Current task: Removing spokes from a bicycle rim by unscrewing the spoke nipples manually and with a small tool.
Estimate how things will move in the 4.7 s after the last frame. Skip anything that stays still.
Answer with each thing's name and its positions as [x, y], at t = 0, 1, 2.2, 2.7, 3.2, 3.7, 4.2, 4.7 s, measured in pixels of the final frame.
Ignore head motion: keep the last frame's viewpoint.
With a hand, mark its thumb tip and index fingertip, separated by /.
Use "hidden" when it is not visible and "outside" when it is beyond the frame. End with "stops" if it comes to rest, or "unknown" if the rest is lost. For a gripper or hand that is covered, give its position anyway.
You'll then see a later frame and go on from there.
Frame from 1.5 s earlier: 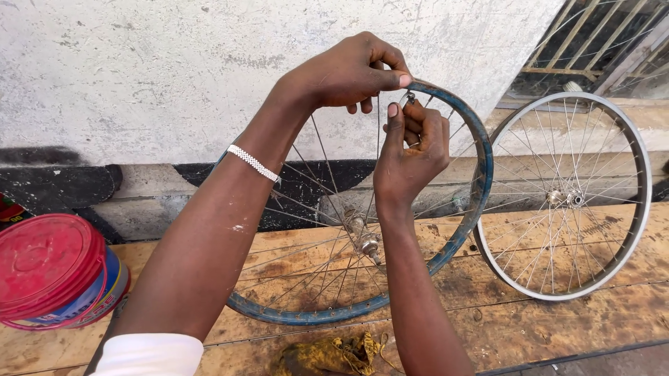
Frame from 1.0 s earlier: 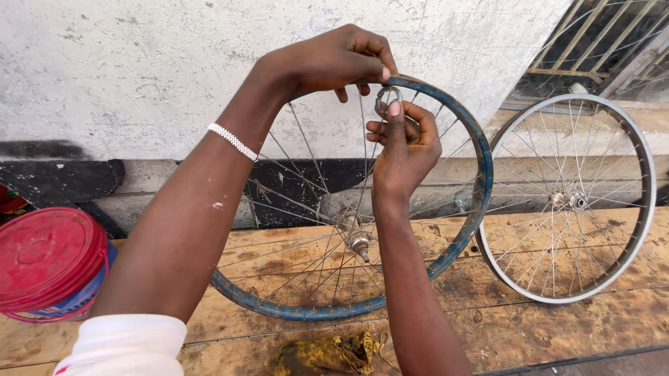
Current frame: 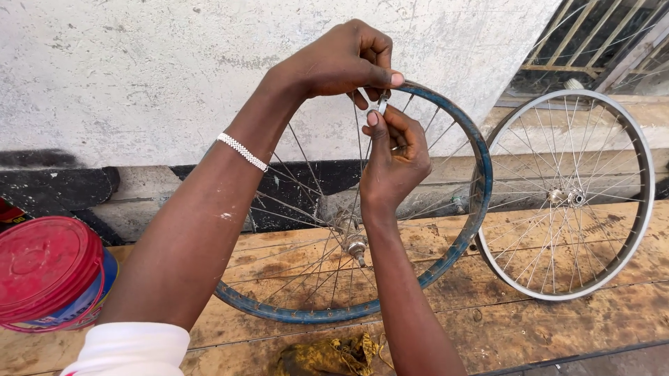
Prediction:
left hand: [404, 82]/[381, 86] [416, 87]/[387, 92] [408, 82]/[378, 88] [410, 84]/[380, 92] [408, 82]/[376, 91] [411, 85]/[382, 90] [409, 88]/[381, 92] [413, 93]/[384, 96]
right hand: [375, 114]/[385, 110] [373, 112]/[379, 124] [389, 111]/[390, 112] [393, 109]/[393, 107] [383, 107]/[386, 109] [363, 110]/[399, 111] [385, 118]/[377, 121] [360, 119]/[401, 115]

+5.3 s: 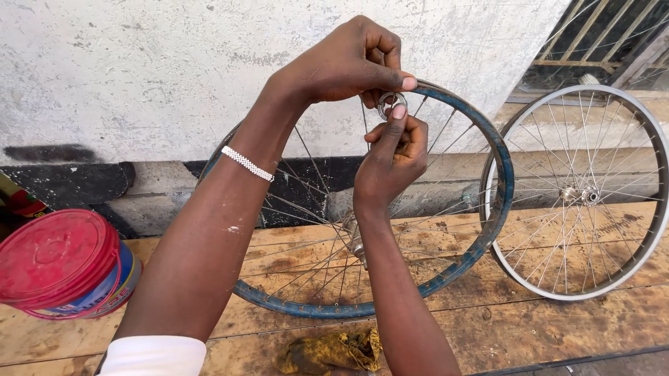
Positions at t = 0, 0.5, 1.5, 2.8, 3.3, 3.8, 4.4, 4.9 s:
left hand: [419, 87]/[391, 90] [414, 88]/[387, 92] [408, 80]/[379, 85] [413, 80]/[381, 86] [421, 86]/[392, 87] [408, 80]/[378, 86] stops
right hand: [403, 113]/[386, 119] [374, 115]/[399, 102] [382, 112]/[373, 116] [402, 101]/[399, 104] [368, 103]/[408, 103] [395, 100]/[400, 103] [375, 107]/[393, 96] [406, 100]/[376, 115]

